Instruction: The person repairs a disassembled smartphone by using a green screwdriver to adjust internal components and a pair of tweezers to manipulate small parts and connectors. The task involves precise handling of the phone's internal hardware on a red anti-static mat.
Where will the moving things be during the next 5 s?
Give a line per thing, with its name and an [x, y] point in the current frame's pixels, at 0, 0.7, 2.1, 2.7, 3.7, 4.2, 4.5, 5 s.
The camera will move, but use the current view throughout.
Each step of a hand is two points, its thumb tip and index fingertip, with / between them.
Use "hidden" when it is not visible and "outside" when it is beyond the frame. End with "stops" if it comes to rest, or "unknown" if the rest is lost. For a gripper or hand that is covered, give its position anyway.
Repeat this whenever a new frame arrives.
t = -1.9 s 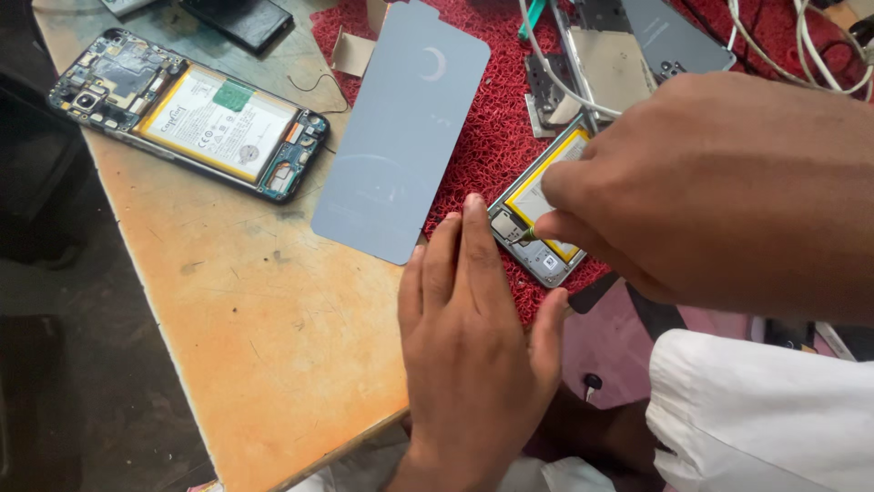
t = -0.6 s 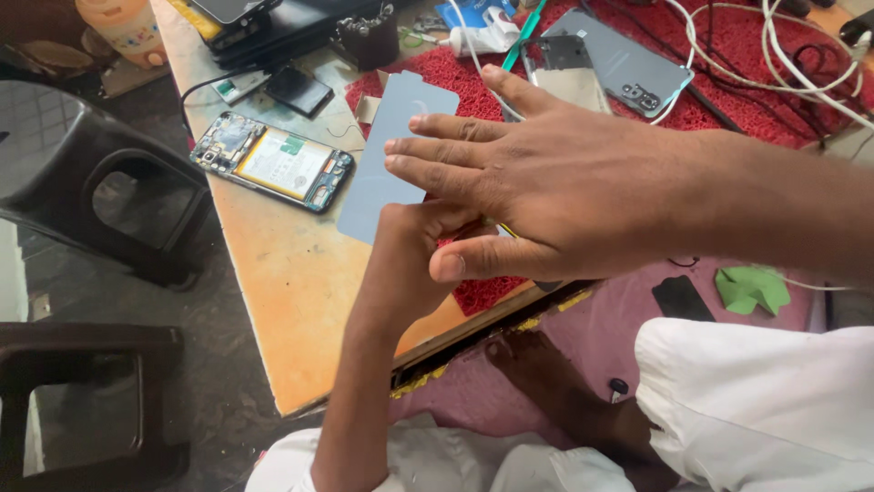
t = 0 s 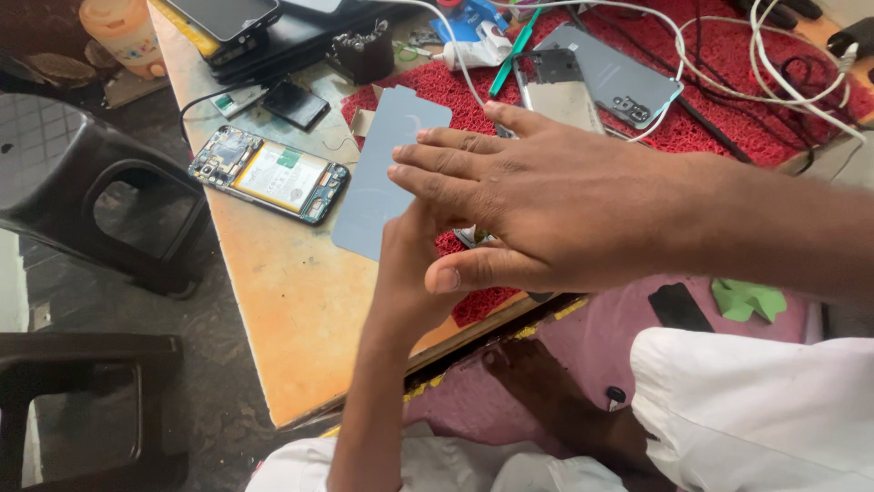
green screwdriver: hidden [488, 234] [494, 207] [478, 203] [496, 205] [510, 197] [523, 189] [525, 197]
left hand: [501, 239]/[470, 187] [429, 247]/[391, 198] [455, 290]/[428, 239] stops
right hand: [441, 282]/[401, 166] [474, 232]/[436, 184] [493, 218]/[469, 201] [470, 221]/[446, 200] [490, 222]/[465, 202] [504, 202]/[473, 169] [523, 193]/[490, 157] [502, 197]/[492, 167]

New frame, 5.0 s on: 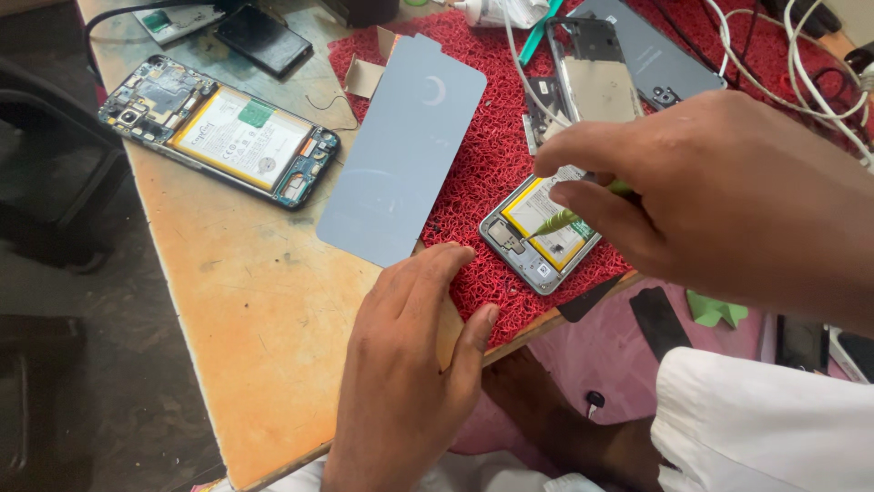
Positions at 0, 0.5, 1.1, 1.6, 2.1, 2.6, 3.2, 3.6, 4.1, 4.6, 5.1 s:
green screwdriver: [584, 206] [547, 235] hidden hidden hidden hidden hidden hidden hidden [531, 276] [557, 222]
left hand: [489, 311]/[461, 252] [495, 311]/[474, 256] [555, 269]/[569, 217] [534, 276]/[552, 200] [567, 255]/[565, 207] [560, 256]/[542, 215] [541, 273]/[548, 216] [520, 272]/[536, 203] [534, 262]/[523, 191] [504, 313]/[465, 234] [492, 314]/[457, 235]
right hand: [556, 204]/[541, 162] [597, 243]/[521, 194] [520, 352]/[441, 157] [525, 331]/[446, 149] [543, 390]/[446, 196] [524, 361]/[444, 181] [529, 340]/[443, 175] [509, 332]/[434, 175] [499, 329]/[437, 174] [517, 255]/[481, 191] [578, 235]/[508, 207]

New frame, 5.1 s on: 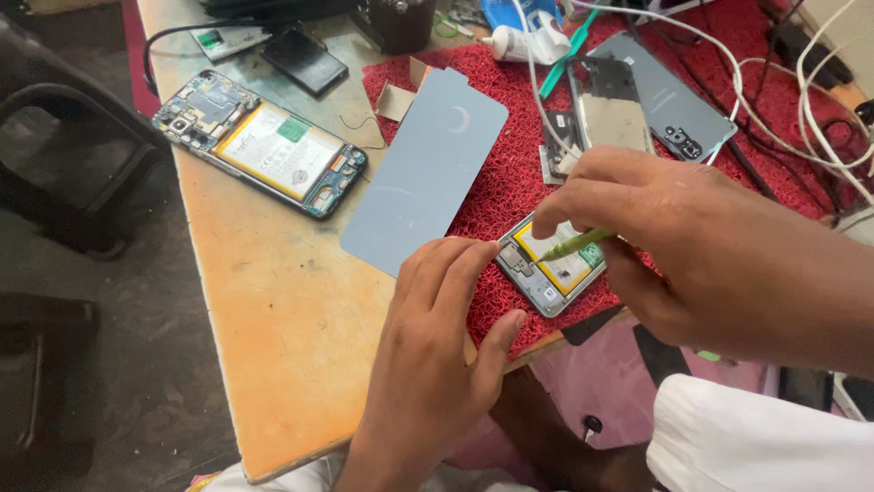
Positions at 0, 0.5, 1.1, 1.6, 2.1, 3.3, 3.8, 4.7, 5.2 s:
green screwdriver: [584, 241] [601, 233] [606, 235] [597, 203] [584, 202] [539, 218] [535, 210] [555, 205] [583, 212]
left hand: [515, 321]/[489, 245] [515, 322]/[489, 253] [514, 320]/[490, 257] [516, 321]/[491, 254] [523, 320]/[470, 223] [533, 340]/[498, 263] [540, 358]/[541, 286] [543, 357]/[540, 289] [552, 372]/[546, 300]
right hand: [603, 254]/[539, 223] [582, 257]/[558, 216] [590, 245]/[568, 208] [573, 207]/[567, 170] [556, 199]/[560, 169] [533, 204]/[599, 208] [518, 236]/[589, 215] [534, 218]/[597, 207] [570, 216]/[622, 217]

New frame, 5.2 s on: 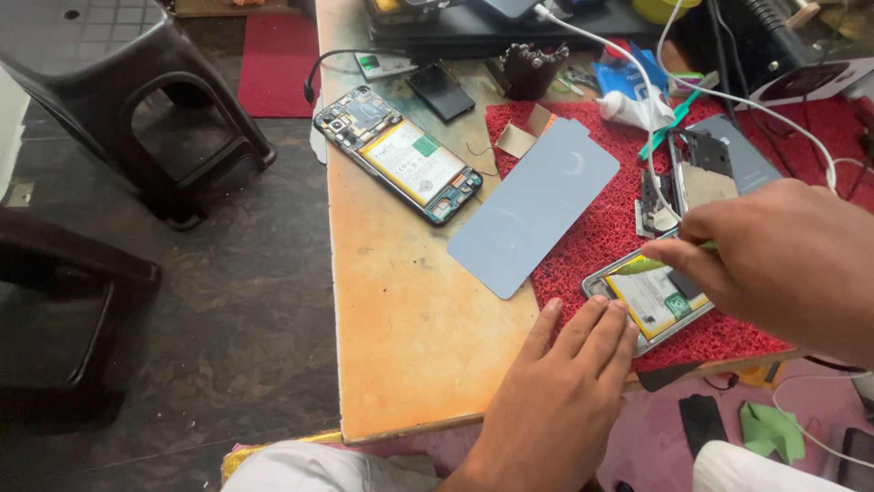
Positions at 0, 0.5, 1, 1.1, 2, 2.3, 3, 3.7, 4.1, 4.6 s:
green screwdriver: [666, 257] [662, 255] [666, 245] [668, 243] [659, 242] [654, 249] [667, 265] [668, 249] [665, 229] [625, 257]
left hand: [620, 395]/[622, 329] [620, 390]/[623, 324] [610, 386]/[622, 318] [610, 387]/[622, 319] [621, 390]/[624, 326] outside [555, 453]/[559, 441] outside [586, 451]/[598, 407] [574, 409]/[576, 372]
right hand: [655, 257]/[702, 268] [659, 250]/[712, 268] [655, 242]/[663, 209] [654, 240]/[657, 208] [652, 253]/[627, 208] [641, 240]/[622, 210] [660, 276]/[643, 260] [658, 263]/[691, 255] [641, 232]/[634, 200] [631, 263]/[605, 226]

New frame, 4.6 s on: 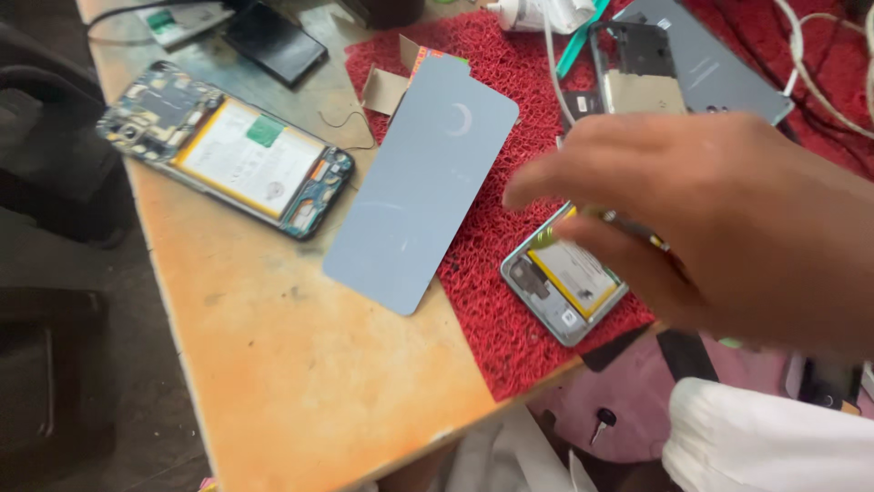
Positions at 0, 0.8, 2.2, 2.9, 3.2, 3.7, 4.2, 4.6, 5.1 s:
green screwdriver: [563, 228] [585, 195] [589, 205] [532, 235] [567, 214] [580, 220] [523, 237] [545, 217] [559, 215]
left hand: [551, 375]/[551, 331] [572, 398]/[564, 365] [577, 356]/[488, 186] [578, 349]/[482, 189] [579, 352]/[487, 199] [582, 349]/[487, 199] [595, 331]/[485, 198] [590, 333]/[475, 192] [591, 339]/[463, 193]
right hand: [570, 236]/[532, 189] [567, 210]/[545, 169] [550, 201]/[551, 166] [519, 231]/[519, 193] [535, 213]/[559, 201] [570, 225]/[638, 236] [538, 246]/[611, 248] [548, 241]/[579, 215] [545, 223]/[606, 204]

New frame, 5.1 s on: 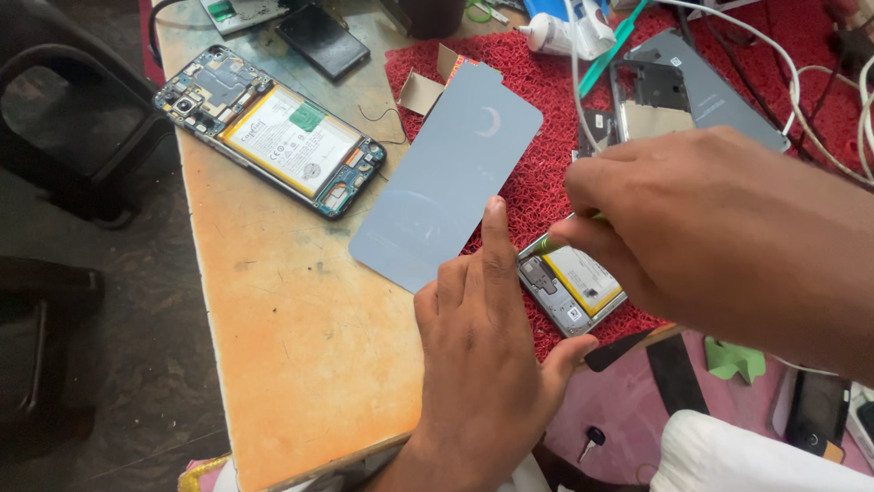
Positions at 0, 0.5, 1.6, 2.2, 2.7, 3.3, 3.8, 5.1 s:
green screwdriver: [571, 232] [575, 230] [582, 227] [583, 234] [590, 228] stops
left hand: [594, 351]/[486, 206] [592, 352]/[494, 202] [599, 360]/[501, 207] [601, 368]/[509, 214] stops
right hand: [558, 239]/[614, 225] [575, 242]/[616, 225] [568, 236]/[560, 201] [553, 268]/[539, 212] [574, 230]/[567, 202] [566, 240]/[552, 176] [580, 232]/[576, 204] [578, 236]/[572, 202]

